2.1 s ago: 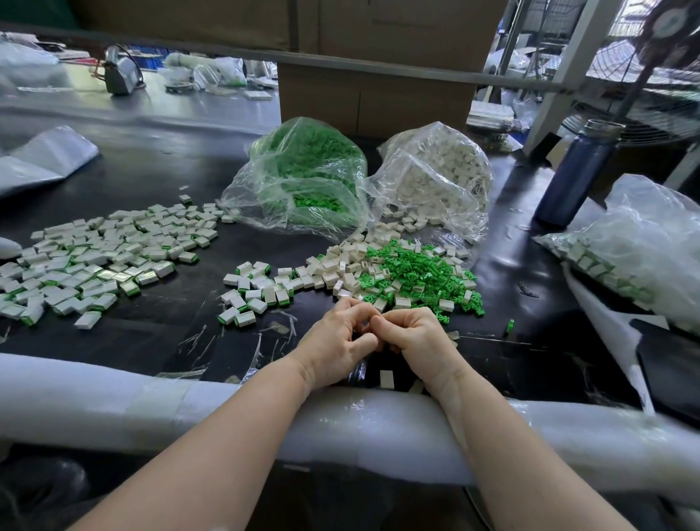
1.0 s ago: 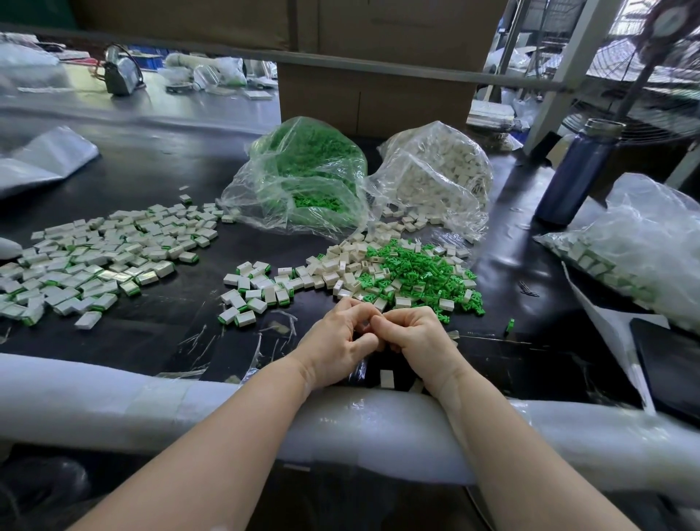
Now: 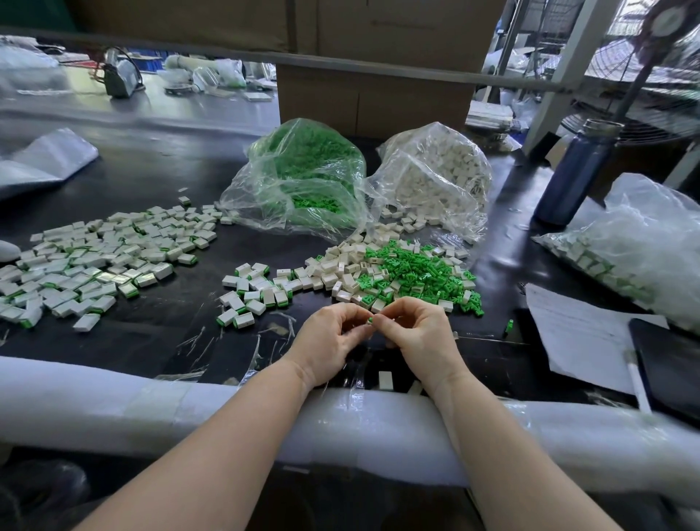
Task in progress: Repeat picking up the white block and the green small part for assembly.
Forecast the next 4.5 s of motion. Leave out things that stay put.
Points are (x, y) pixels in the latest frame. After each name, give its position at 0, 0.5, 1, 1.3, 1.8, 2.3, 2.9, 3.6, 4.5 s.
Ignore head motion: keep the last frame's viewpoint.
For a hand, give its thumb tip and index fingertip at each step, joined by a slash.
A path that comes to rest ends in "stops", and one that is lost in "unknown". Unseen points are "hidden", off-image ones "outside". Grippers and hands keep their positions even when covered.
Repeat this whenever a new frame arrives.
white block with green insert: (369, 321) (363, 316) (327, 314) (305, 313) (271, 311) stops
white block: hidden (388, 322) (388, 322) (388, 322) (379, 327) (370, 332) (361, 321) (368, 321) (370, 335)
small green part: hidden hidden hidden hidden (400, 321) (401, 318) (390, 311) (375, 320) (373, 327)
left hand: (376, 326)/(379, 320) (365, 318)/(369, 307) (298, 301)/(289, 283) (307, 305)/(287, 289) (393, 337)/(400, 311) (380, 330)/(378, 311) (370, 323)/(376, 312) (368, 318)/(377, 313) (367, 331)/(376, 329)
right hand: (369, 318)/(377, 320) (380, 307)/(382, 313) (412, 298)/(413, 308) (425, 310)/(416, 304) (403, 314)/(402, 308) (398, 313)/(407, 305) (384, 312)/(381, 306) (375, 318)/(374, 315) (372, 333)/(375, 326)

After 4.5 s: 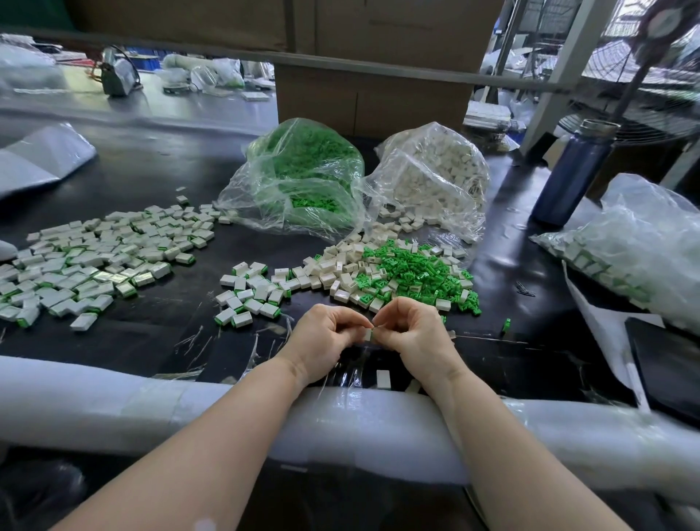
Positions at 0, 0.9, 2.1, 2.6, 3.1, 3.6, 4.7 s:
white block: (367, 334) (366, 316) (367, 324) (367, 320) (364, 329) (365, 332) (364, 320)
left hand: (365, 330)/(374, 328) (365, 312)/(371, 319) (368, 320)/(373, 326) (368, 317)/(372, 315) (368, 323)/(369, 323) stops
right hand: (370, 332)/(373, 324) (371, 311)/(372, 316) (370, 319)/(371, 322) (373, 314)/(374, 314) (369, 322)/(372, 328) (370, 325)/(372, 331) (369, 304)/(358, 311)

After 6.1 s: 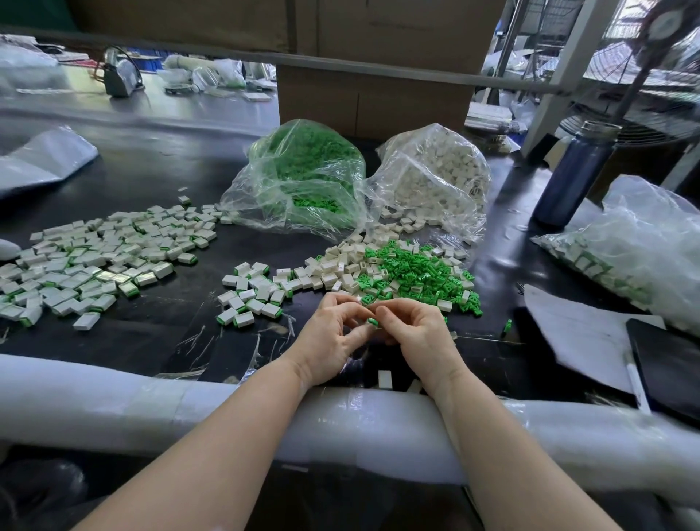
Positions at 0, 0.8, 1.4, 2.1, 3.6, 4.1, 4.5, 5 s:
white block: (367, 323) (353, 314) (321, 310) (285, 305) stops
small green part: (373, 322) (354, 308) (320, 310) (282, 312) stops
white block: hidden (379, 310) (379, 310) (379, 310) (361, 317) (369, 319) (369, 321) (369, 328)
left hand: (372, 324)/(377, 320) (354, 311)/(357, 298) (291, 305)/(284, 290) (358, 316)/(358, 285) (362, 317)/(365, 308) (365, 318)/(373, 314) (366, 317)/(373, 316) (365, 323)/(376, 321)
right hand: (375, 308)/(366, 312) (388, 303)/(389, 308) (432, 316)/(434, 293) (401, 313)/(392, 307) (378, 317)/(383, 312) (376, 314)/(378, 310) (372, 320)/(373, 319) (371, 329)/(377, 320)

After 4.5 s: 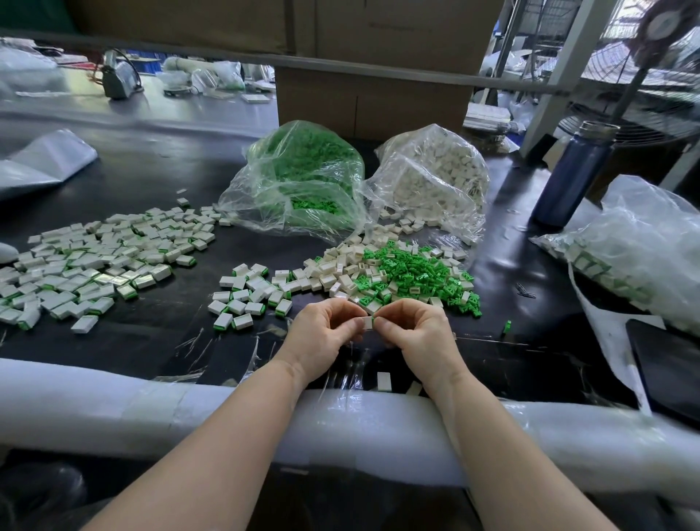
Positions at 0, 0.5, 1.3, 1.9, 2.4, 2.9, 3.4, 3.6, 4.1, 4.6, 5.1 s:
left hand: (365, 319)/(372, 318) (364, 324)/(375, 323) (369, 316)/(370, 314) (367, 322)/(370, 332) (367, 324)/(375, 322) (371, 324)/(380, 316) (372, 333)/(382, 325) (371, 335)/(382, 327) stops
right hand: (371, 322)/(372, 320) (370, 330)/(376, 321) (373, 313)/(373, 313) (365, 326)/(371, 334) (367, 323)/(372, 324) (361, 314)/(353, 326) (364, 323)/(358, 329) stops

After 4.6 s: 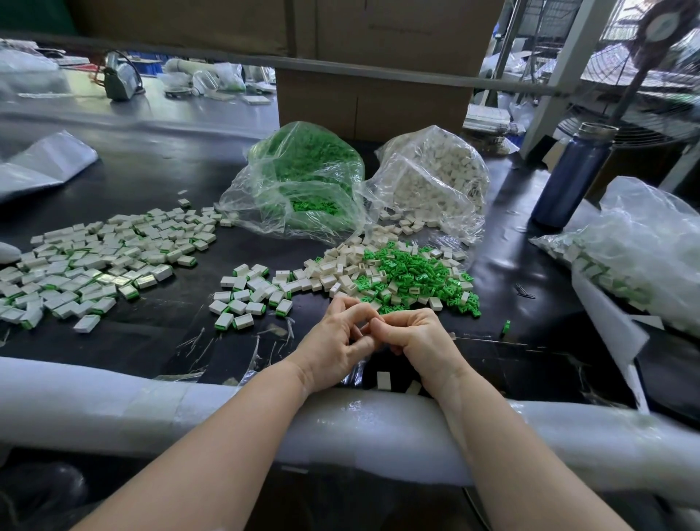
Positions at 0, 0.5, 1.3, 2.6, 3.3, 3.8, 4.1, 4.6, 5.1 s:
white block: hidden hidden (364, 321) hidden (281, 299) stops
small green part: hidden hidden hidden hidden hidden hidden hidden (382, 313) (370, 322)
left hand: (374, 335)/(383, 329) (372, 335)/(383, 330) (370, 324)/(369, 321) (310, 306)/(290, 284) (383, 332)/(383, 299) (373, 322)/(378, 306) (370, 327)/(376, 323) (367, 322)/(372, 312) (366, 335)/(371, 319)
right hand: (368, 327)/(359, 332) (368, 327)/(358, 332) (367, 319)/(370, 319) (409, 310)/(403, 307) (405, 316)/(391, 307) (393, 319)/(389, 313) (393, 321)/(391, 318) (380, 313)/(378, 310) (372, 322)/(371, 319)

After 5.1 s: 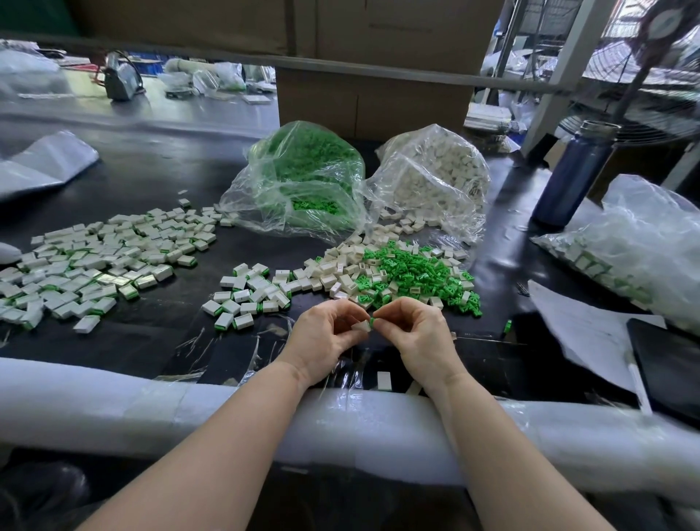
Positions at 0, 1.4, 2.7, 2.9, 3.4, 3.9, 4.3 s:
white block: (362, 325) (368, 341) (365, 331) (370, 325) (367, 323) (367, 330) (367, 331)
left hand: (367, 335)/(371, 319) (370, 337)/(375, 335) (365, 325)/(368, 325) (372, 325)/(374, 315) (368, 321)/(373, 322) (369, 328)/(370, 331) (371, 326)/(369, 328)
right hand: (373, 322)/(372, 319) (369, 340)/(372, 331) (368, 325)/(372, 333) (372, 324)/(370, 318) (372, 316)/(375, 322) (370, 323)/(372, 331) (371, 326)/(374, 333)

